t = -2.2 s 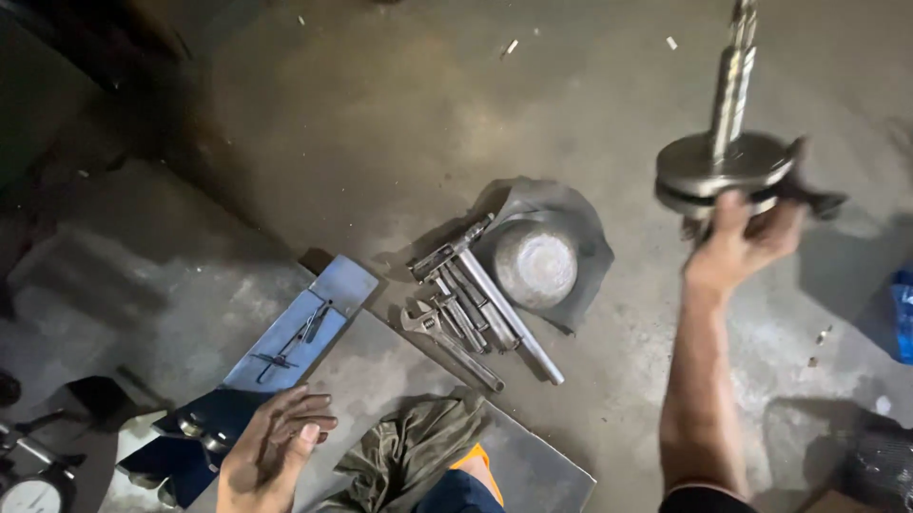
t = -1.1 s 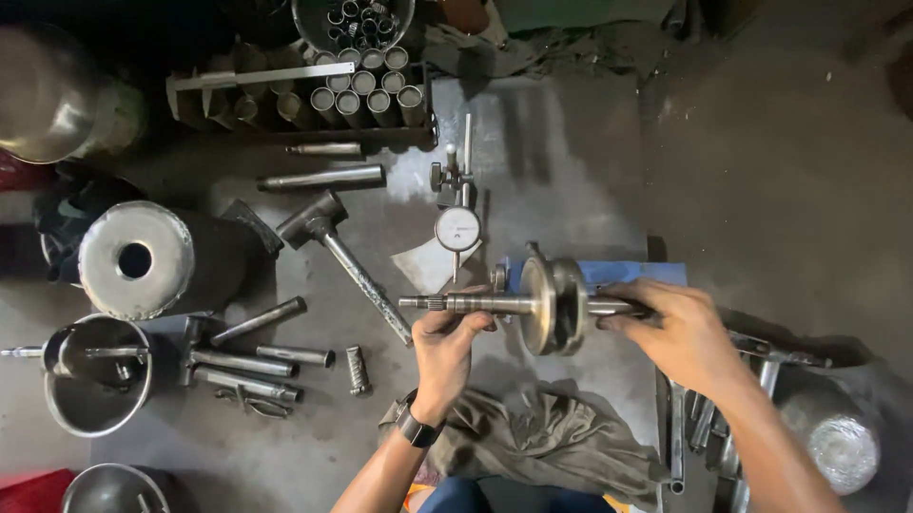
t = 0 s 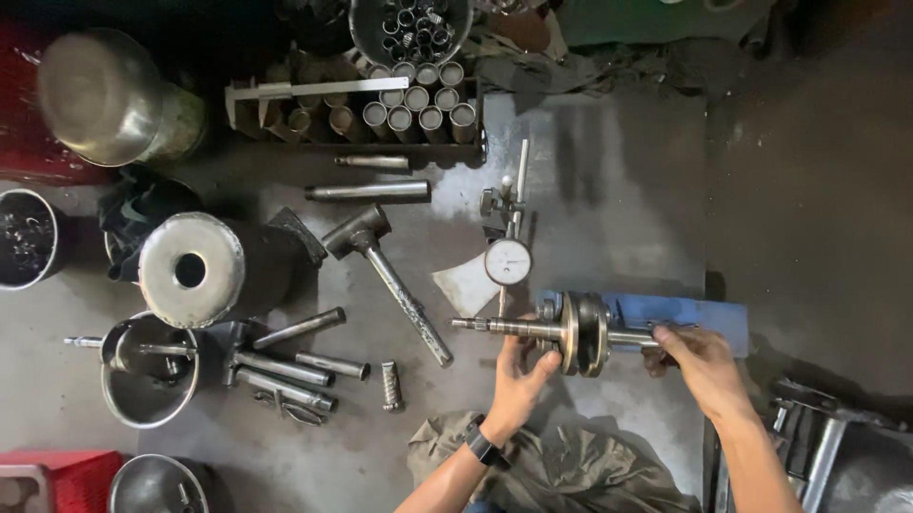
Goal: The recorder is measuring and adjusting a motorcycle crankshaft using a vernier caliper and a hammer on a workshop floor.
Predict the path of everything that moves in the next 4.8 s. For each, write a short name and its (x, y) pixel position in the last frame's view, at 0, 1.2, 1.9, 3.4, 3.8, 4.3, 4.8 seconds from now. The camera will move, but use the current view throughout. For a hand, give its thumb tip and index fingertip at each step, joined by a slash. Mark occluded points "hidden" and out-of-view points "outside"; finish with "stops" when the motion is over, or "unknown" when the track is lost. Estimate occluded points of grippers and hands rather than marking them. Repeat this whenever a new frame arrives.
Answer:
steel motorcycle crankshaft: (582, 333) (586, 330) (584, 338) outside outside (585, 363) (561, 339)
left hand: (556, 357)/(538, 317) (561, 353)/(547, 316) (518, 335)/(528, 335) (671, 378)/(674, 352) (724, 429)/(728, 391) (503, 363)/(508, 346) (497, 340)/(504, 339)
right hand: (662, 329)/(651, 353) (656, 346)/(658, 329) (673, 343)/(666, 351) outside (870, 476)/outside (650, 390)/(652, 355) (609, 356)/(607, 330)

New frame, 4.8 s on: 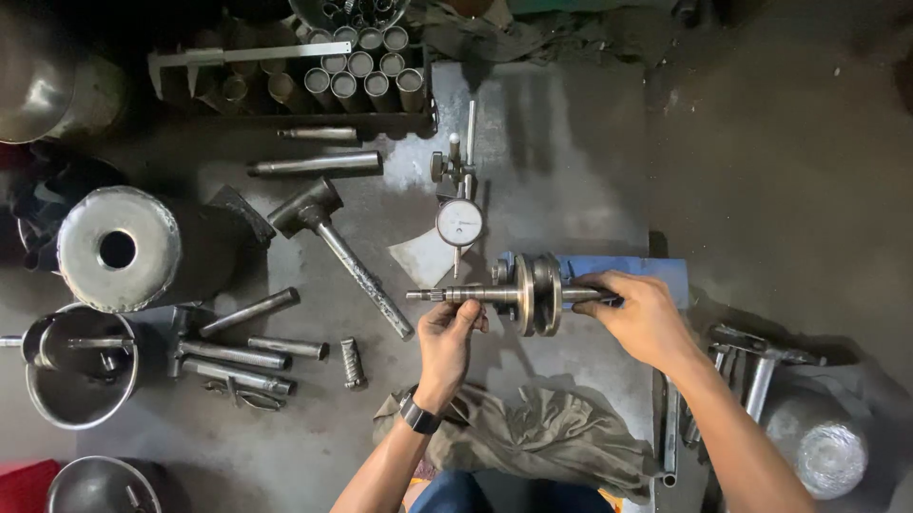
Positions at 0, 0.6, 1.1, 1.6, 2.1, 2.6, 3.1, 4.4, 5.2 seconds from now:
steel motorcycle crankshaft: (536, 295) (535, 296) (542, 296) (543, 294) (541, 294) (542, 295) (553, 351) outside (689, 370)
left hand: (474, 302)/(481, 301) (508, 317)/(492, 282) (518, 315)/(502, 281) (519, 315)/(502, 279) (517, 314)/(501, 278) (506, 308)/(496, 285) (446, 290)/(498, 288) (579, 316)/(582, 284) (585, 347)/(593, 315)
right hand: (583, 306)/(580, 282) (610, 287)/(603, 302) (607, 297)/(603, 298) (614, 290)/(599, 288) (606, 303)/(605, 287) (609, 286)/(600, 306) (646, 368)/(594, 374) outside (691, 437)/(746, 317)

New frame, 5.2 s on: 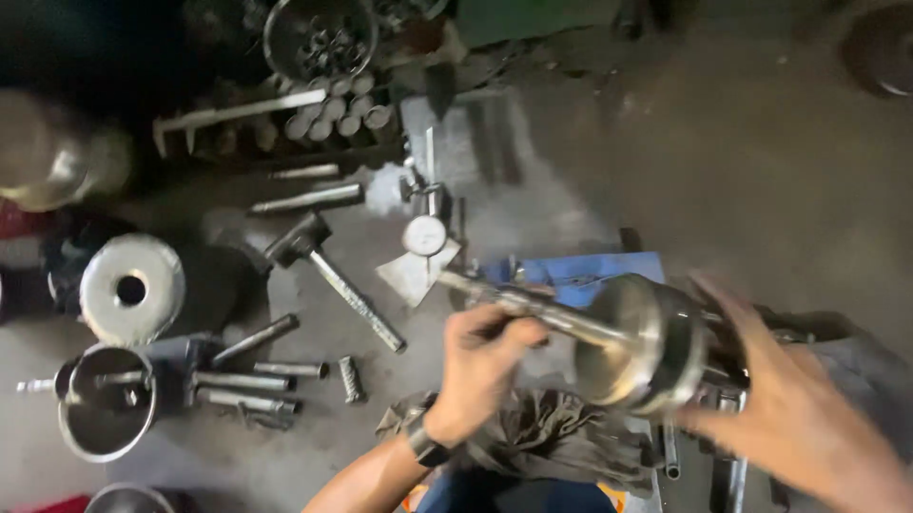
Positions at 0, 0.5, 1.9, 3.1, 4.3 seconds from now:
steel motorcycle crankshaft: (649, 346) (512, 305) stops
left hand: (551, 331)/(558, 303) (451, 319)/(458, 316) (493, 332)/(484, 306) (493, 330)/(483, 306) (437, 244)/(403, 194)
right hand: (661, 412)/(699, 296) (562, 312)/(561, 289) (576, 314)/(575, 296) (573, 316)/(569, 284) (589, 291)/(576, 267)

